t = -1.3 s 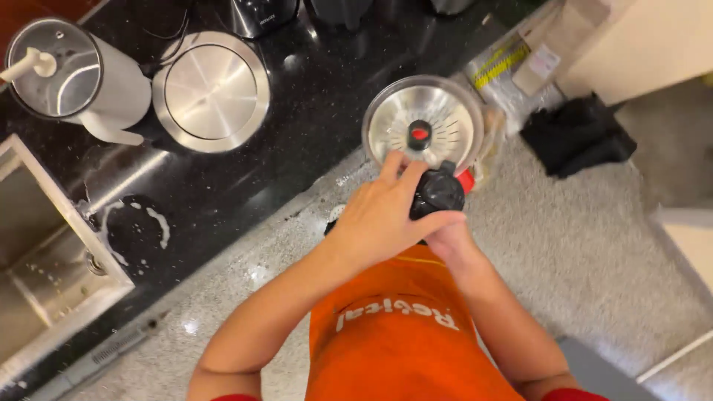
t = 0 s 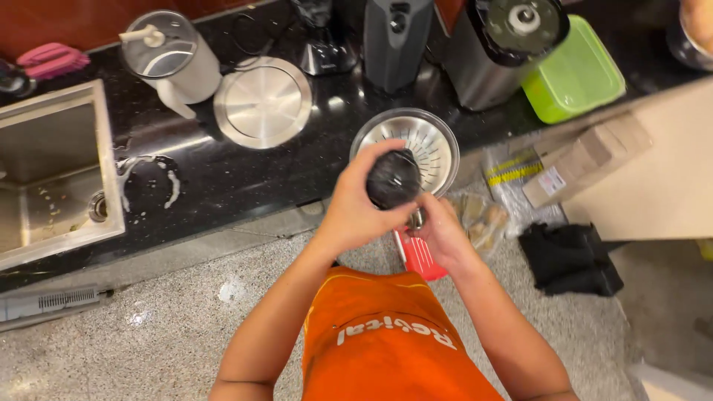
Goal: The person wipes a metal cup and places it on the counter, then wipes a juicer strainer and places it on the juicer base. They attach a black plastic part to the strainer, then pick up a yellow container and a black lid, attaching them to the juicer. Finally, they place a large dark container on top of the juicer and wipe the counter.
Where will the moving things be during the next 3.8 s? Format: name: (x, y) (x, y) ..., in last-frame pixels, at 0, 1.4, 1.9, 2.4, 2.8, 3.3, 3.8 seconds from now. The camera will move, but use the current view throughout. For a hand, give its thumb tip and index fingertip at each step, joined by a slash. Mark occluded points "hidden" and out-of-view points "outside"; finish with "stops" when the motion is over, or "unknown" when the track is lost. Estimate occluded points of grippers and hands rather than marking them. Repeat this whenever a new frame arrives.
steel citrus strainer bowl with spout: (407, 154) (372, 69) (371, 56) outside outside outside outside
black citrus reamer cone: (392, 179) (292, 40) (260, 13) outside outside outside outside
left hand: (412, 207)/(402, 146) (320, 68)/(304, 23) (300, 49)/(287, 5) (275, 18)/outside (288, 1)/outside (296, 29)/outside outside
right hand: (419, 197)/(403, 201) (392, 114)/(381, 118) (394, 106)/(382, 114) outside/(321, 14) outside outside (322, 5)/(326, 4)

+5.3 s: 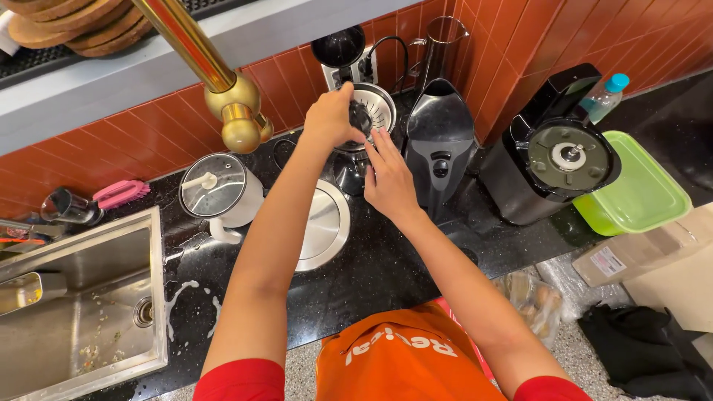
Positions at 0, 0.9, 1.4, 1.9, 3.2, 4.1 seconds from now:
citrus press lever with black dome: (338, 46) (338, 46) (338, 46) hidden (353, 109) (343, 50)
left hand: (362, 141)/(351, 98) (346, 144)/(374, 122) (365, 92)/(366, 81) (360, 22)/(345, 21) (375, 159)/(364, 133) (337, 86)/(332, 53)
right hand: (371, 169)/(367, 143) (385, 207)/(377, 200) (399, 205)/(392, 198) (402, 207)/(394, 200) (406, 212)/(396, 207) (419, 198)/(410, 191)

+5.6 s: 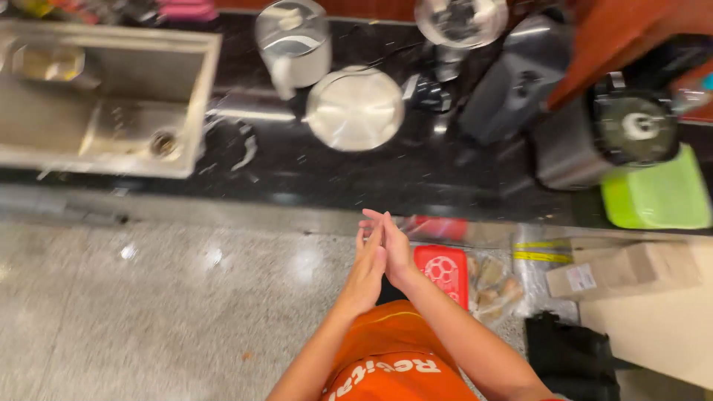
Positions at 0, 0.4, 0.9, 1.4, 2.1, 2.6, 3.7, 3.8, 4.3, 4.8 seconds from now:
left hand: (382, 248)/(382, 221) (169, 361)/(205, 326) (53, 351)/(81, 331) outside outside outside outside outside outside outside
right hand: (392, 214)/(369, 213) (248, 297)/(222, 322) (100, 289)/(93, 321) outside outside outside outside outside outside outside

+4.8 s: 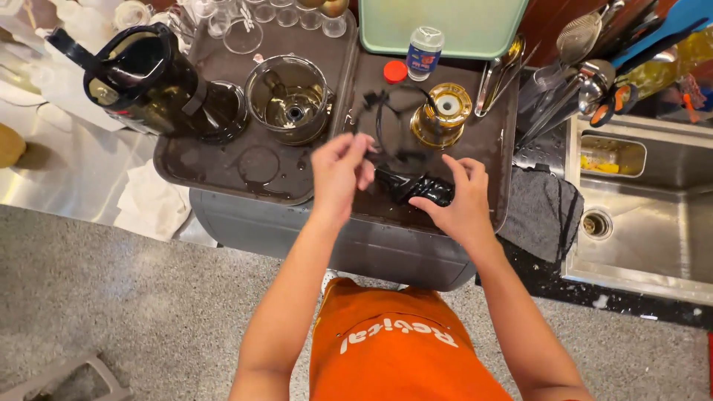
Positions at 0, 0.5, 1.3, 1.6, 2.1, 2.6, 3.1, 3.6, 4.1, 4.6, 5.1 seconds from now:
black juicer auger: (421, 188) (456, 178) stops
black ring-shaped wiper frame: (397, 125) (451, 183) (499, 201) (506, 213) (491, 234) (491, 237) (498, 228) (506, 229) (489, 220) (503, 236) (495, 231)
amber juicer filter basket: (441, 114) (441, 114) (449, 117) (468, 105) (512, 178) (514, 199) (496, 205) (494, 219) (483, 215) (487, 229) (481, 218)
left hand: (361, 139)/(372, 147) (416, 181)/(425, 188) (456, 137)/(463, 83) (453, 86)/(465, 91) (509, 216)/(480, 154) (514, 238)/(494, 116) (511, 255)/(527, 151) (508, 263)/(500, 159) (498, 225)/(472, 167) (503, 270)/(542, 179) (495, 256)/(553, 172)
right hand: (413, 206)/(444, 160) (413, 200)/(477, 164) (531, 197)/(527, 177) (528, 211)/(525, 185) (547, 213)/(508, 176) (544, 218)/(519, 189) (536, 219)/(515, 196) (541, 209)/(506, 178) (539, 209)/(516, 177) (529, 204)/(493, 194) (540, 206)/(504, 192)

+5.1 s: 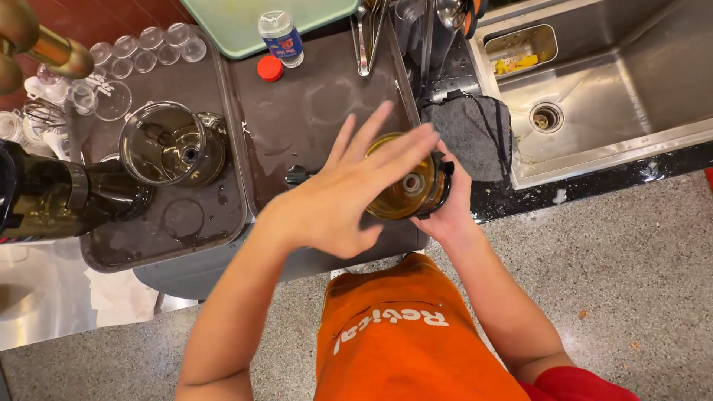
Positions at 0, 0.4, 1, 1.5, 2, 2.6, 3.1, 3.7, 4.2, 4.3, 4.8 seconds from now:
black juicer auger: (301, 176) (301, 176) (301, 176) (301, 176) (310, 185) (270, 216) (250, 216) (314, 130) (298, 122) (295, 122) (273, 148)
black ring-shaped wiper frame: (426, 183) (429, 184) (426, 183) (387, 214) (263, 260) (286, 211) (305, 172) stops
amber juicer filter basket: (403, 178) (407, 181) (402, 180) (367, 218) (242, 268) (308, 168) (298, 167) stops
smoky transparent juicer bowl with spout: (173, 145) (173, 145) (173, 145) (173, 145) (173, 145) (173, 145) (173, 145) (189, 206) (192, 204) (192, 204) (182, 226)
left hand: (398, 222)/(406, 120) (420, 207)/(370, 137) (386, 235)/(411, 128) (371, 239)/(325, 173) (229, 289)/(192, 254) (318, 209)/(275, 138) (204, 195)/(147, 190) (198, 249)/(186, 245) (206, 243)/(189, 243) (206, 245)/(189, 245) (179, 276)/(168, 275)
right hand: (447, 143)/(410, 145) (441, 146)/(401, 153) (440, 143)/(401, 145) (407, 164)/(362, 167) (337, 199)/(333, 162) (330, 201)/(339, 155) (324, 193)/(332, 158) (346, 118)/(364, 91) (335, 133)/(353, 100) (330, 130)/(350, 92) (341, 143)/(347, 116)

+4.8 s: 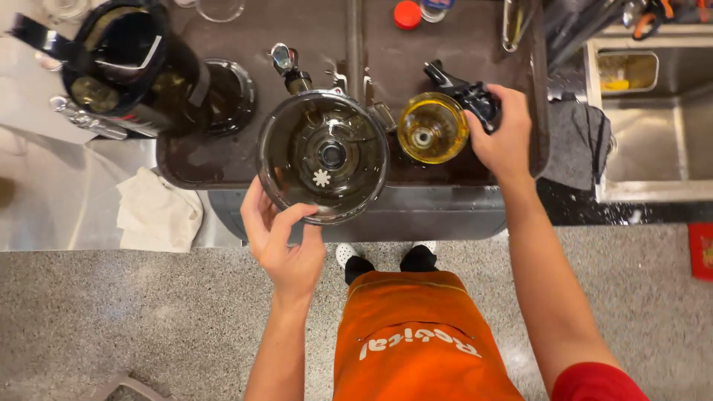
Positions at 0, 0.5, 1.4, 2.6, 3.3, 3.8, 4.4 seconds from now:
black juicer auger: (470, 96) (551, 112) hidden hidden hidden hidden hidden
smoky transparent juicer bowl with spout: (324, 156) (525, 221) outside outside outside outside outside
left hand: (315, 209)/(314, 204) (481, 266)/(501, 265) outside outside outside outside outside
right hand: (468, 114)/(489, 87) (615, 170)/(583, 154) outside outside outside outside outside

